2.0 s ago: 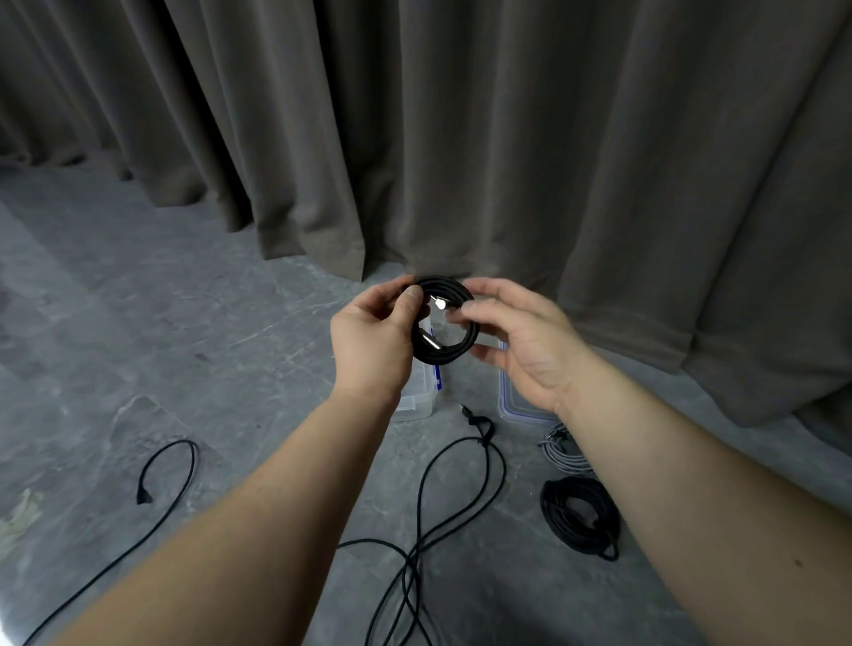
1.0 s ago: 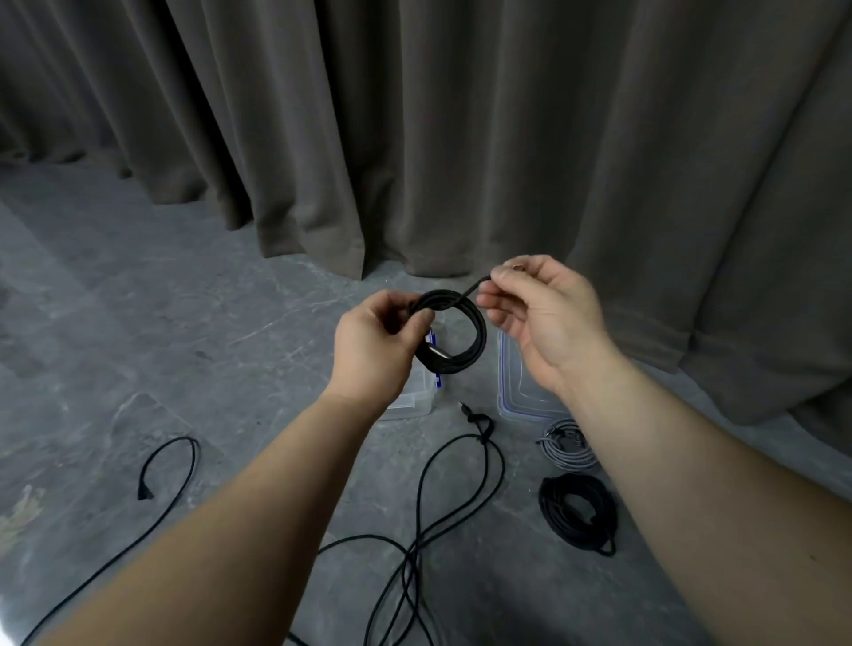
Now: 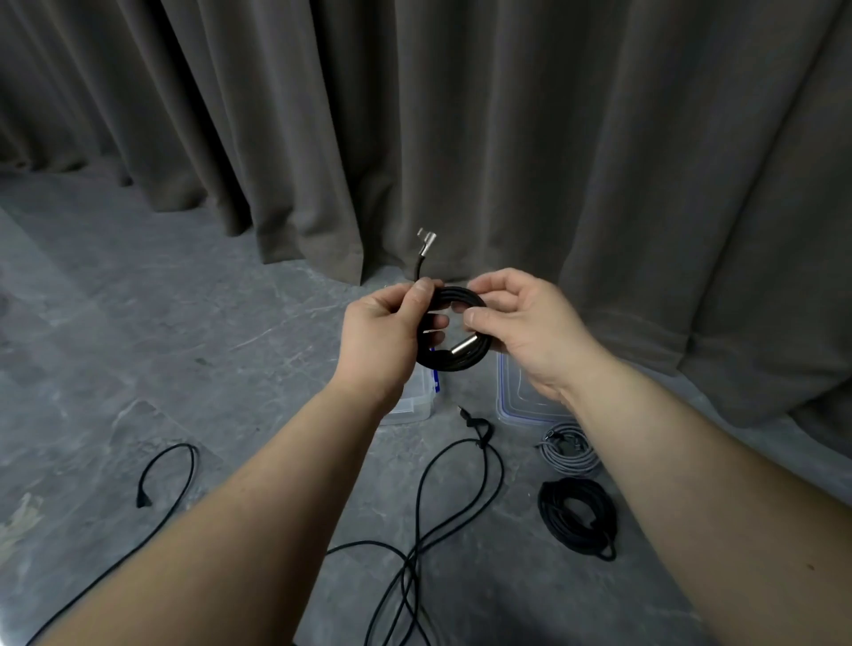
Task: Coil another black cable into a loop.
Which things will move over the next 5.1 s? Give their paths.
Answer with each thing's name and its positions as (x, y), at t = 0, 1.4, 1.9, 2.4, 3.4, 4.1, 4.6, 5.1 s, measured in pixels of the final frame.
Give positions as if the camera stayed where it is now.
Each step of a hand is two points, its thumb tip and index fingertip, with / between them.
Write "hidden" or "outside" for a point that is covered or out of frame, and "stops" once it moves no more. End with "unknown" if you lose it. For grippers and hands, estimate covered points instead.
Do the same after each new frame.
small black cable coil with silver plugs: (453, 329) (449, 335) (459, 334) (455, 329) (451, 338) (447, 339) (454, 343) (471, 343)
left hand: (426, 284)/(446, 292) (432, 313)/(458, 319) (453, 314)/(464, 316) (446, 306)/(446, 297) (449, 311)/(453, 296) (436, 307)/(440, 304) (433, 303)/(445, 310) (440, 308)/(445, 323)
right hand: (461, 315)/(466, 288) (461, 301)/(463, 293) (455, 302)/(466, 292) (451, 299)/(464, 289) (472, 296)/(466, 295) (463, 305)/(462, 309) (459, 310)/(463, 296) (474, 315)/(474, 312)

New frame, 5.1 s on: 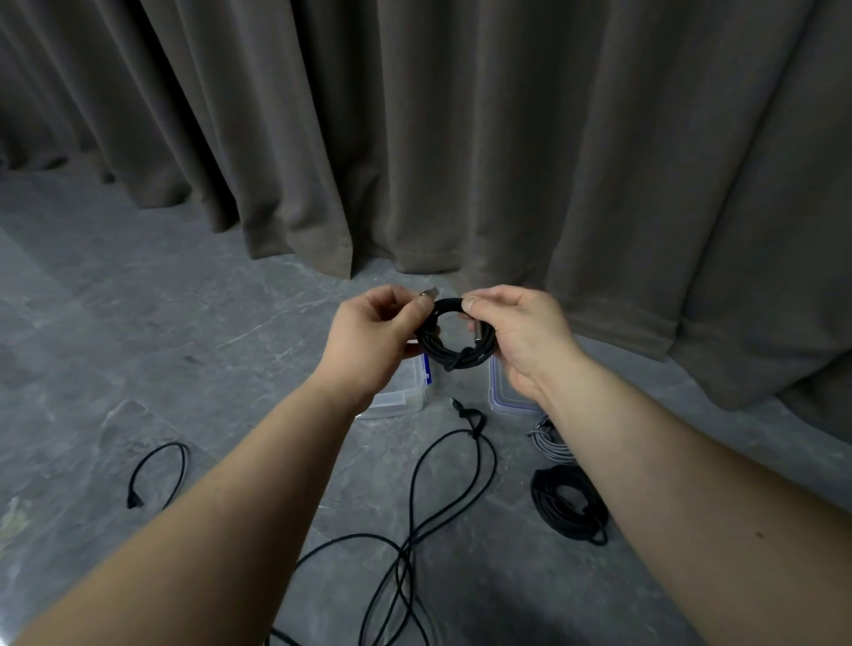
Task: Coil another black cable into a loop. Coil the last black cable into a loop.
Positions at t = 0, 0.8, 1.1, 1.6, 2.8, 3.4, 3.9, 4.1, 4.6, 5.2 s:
small black cable coil with silver plugs: (457, 333) (466, 337) (535, 382) (574, 433) (563, 427) stops
long black cable with black plugs: (406, 543) (406, 543) (406, 543) (406, 543) (406, 543) (406, 543) (409, 543) (407, 542) (403, 544) outside
left hand: (424, 299)/(429, 313) (442, 323)/(440, 329) (520, 370)/(513, 376) (560, 429)/(554, 431) (548, 428)/(544, 431) (510, 450)/(497, 440) (421, 493)/(402, 482) (403, 497)/(400, 490) (415, 461)/(411, 453) (257, 484)/(249, 471)
right hand: (460, 305)/(459, 301) (491, 339)/(491, 325) (562, 385)/(567, 375) (599, 434)/(606, 428) (586, 449)/(583, 427) (522, 442)/(521, 423) (459, 467)/(471, 447) (466, 471)/(463, 462) (471, 457)/(466, 439) (285, 480)/(273, 473)

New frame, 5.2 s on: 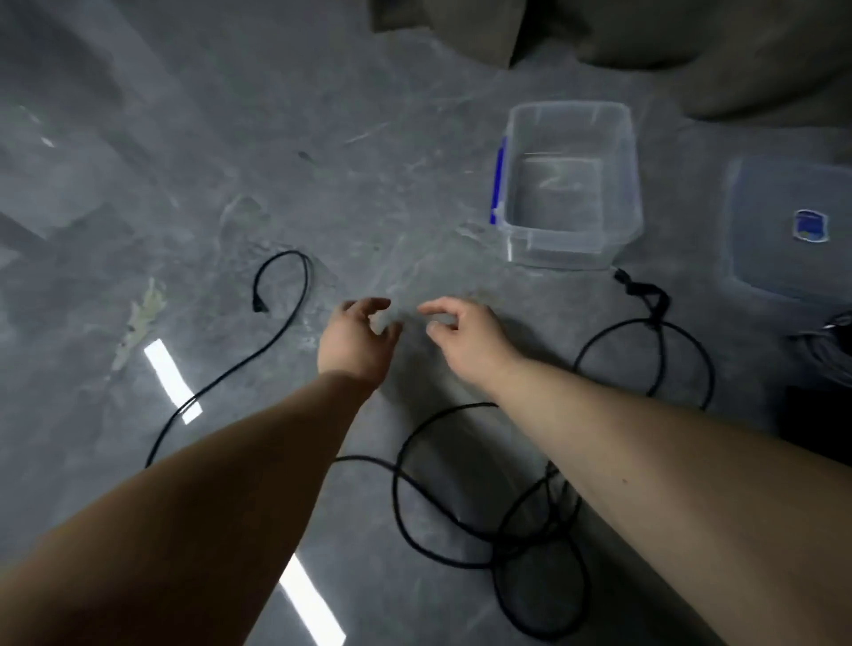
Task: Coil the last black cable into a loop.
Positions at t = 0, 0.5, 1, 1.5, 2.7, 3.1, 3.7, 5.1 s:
long black cable with black plugs: (495, 533) (400, 468) (395, 462) (600, 451) outside outside outside hidden
left hand: (396, 317)/(384, 299) (274, 352)/(276, 347) (376, 317)/(375, 321) (618, 136)/(617, 82) outside outside outside unknown
right hand: (431, 321)/(415, 309) (337, 339)/(328, 325) (389, 293)/(396, 320) (703, 145)/(675, 185) outside outside outside unknown

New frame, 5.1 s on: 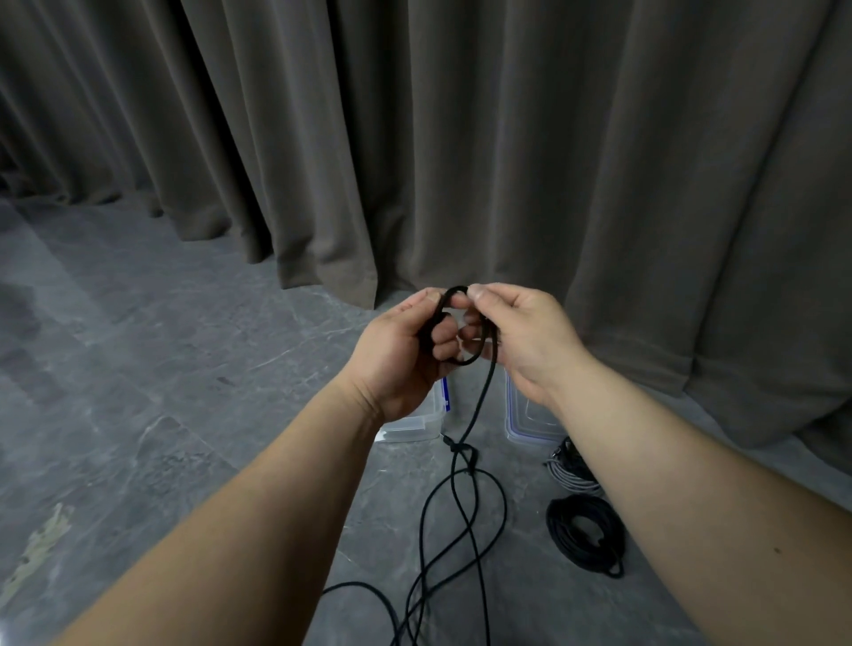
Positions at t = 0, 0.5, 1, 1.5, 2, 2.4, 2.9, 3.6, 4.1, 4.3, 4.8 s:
long black cable with black plugs: (459, 459) (462, 460) (455, 456) (455, 449) (466, 445) (466, 444) (458, 481) (449, 458) (453, 448) (449, 450) (450, 455)
left hand: (445, 293)/(470, 302) (460, 331)/(476, 309) (460, 311)/(484, 309) (461, 315)/(473, 313) (418, 285)/(443, 284) (351, 263)/(362, 252) (382, 304)/(395, 290) (432, 317)/(454, 335) (413, 295)/(427, 303) (423, 291)/(444, 292) (418, 307)/(445, 302)
right hand: (468, 292)/(451, 303) (480, 298)/(473, 299) (482, 299)/(467, 297) (468, 290)/(457, 302) (478, 322)/(479, 318) (448, 369)/(411, 329) (408, 362)/(400, 366) (449, 307)/(459, 308) (416, 365)/(425, 282) (422, 358)/(429, 277) (431, 362)/(423, 298)

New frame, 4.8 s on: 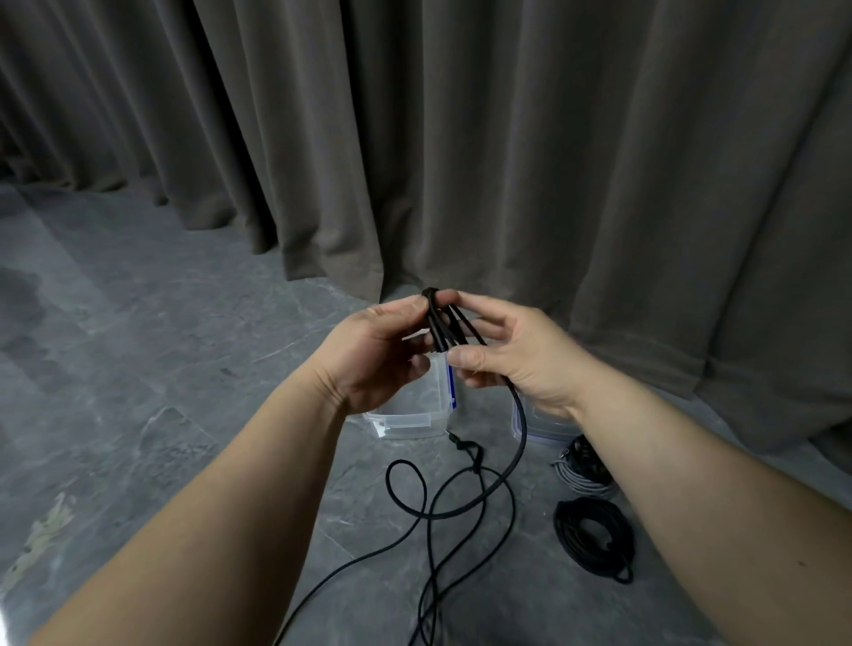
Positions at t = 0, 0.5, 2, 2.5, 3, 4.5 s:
long black cable with black plugs: (463, 459) (465, 459) (469, 416) outside hidden hidden
left hand: (431, 304)/(459, 300) (437, 304)/(463, 296) (446, 259)/(478, 259) outside unknown
right hand: (445, 362)/(436, 294) (455, 353)/(445, 297) (483, 281)/(454, 246) outside unknown

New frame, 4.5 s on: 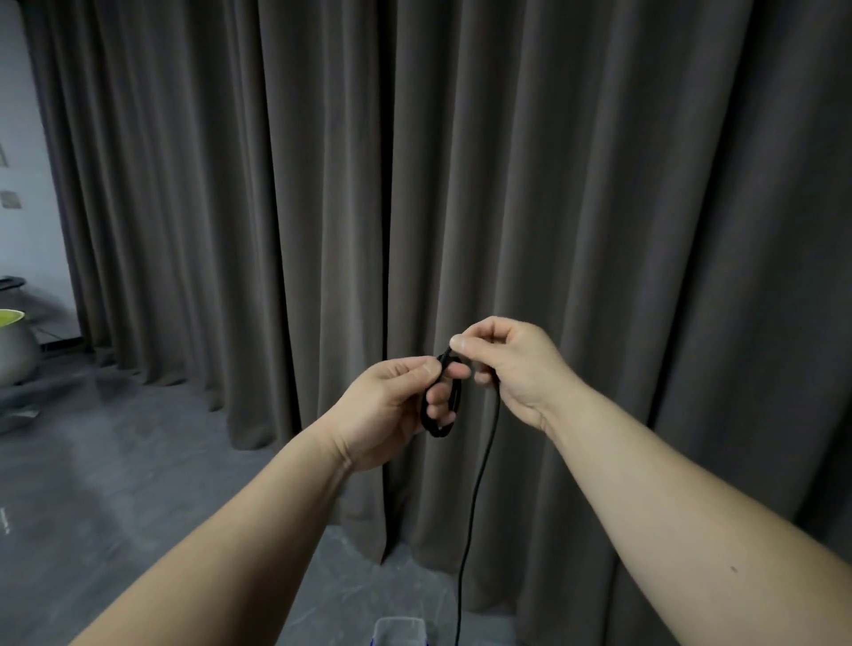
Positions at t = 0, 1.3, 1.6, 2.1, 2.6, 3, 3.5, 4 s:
long black cable with black plugs: (442, 394) (417, 347) (414, 343) (368, 314) (364, 322) (351, 321) (378, 346) (386, 338)
left hand: (442, 365)/(470, 374) (418, 325)/(443, 335) (422, 318)/(441, 332) (364, 286)/(377, 278) (369, 296)/(386, 289) (354, 292)/(376, 290) (389, 326)/(406, 342) (384, 315)/(410, 316)
right hand: (447, 340)/(462, 344) (410, 387)/(412, 313) (408, 380)/(407, 317) (426, 391)/(411, 386) (407, 352)/(379, 357) (404, 358)/(376, 369) (396, 326)/(398, 317) (413, 326)/(405, 320)

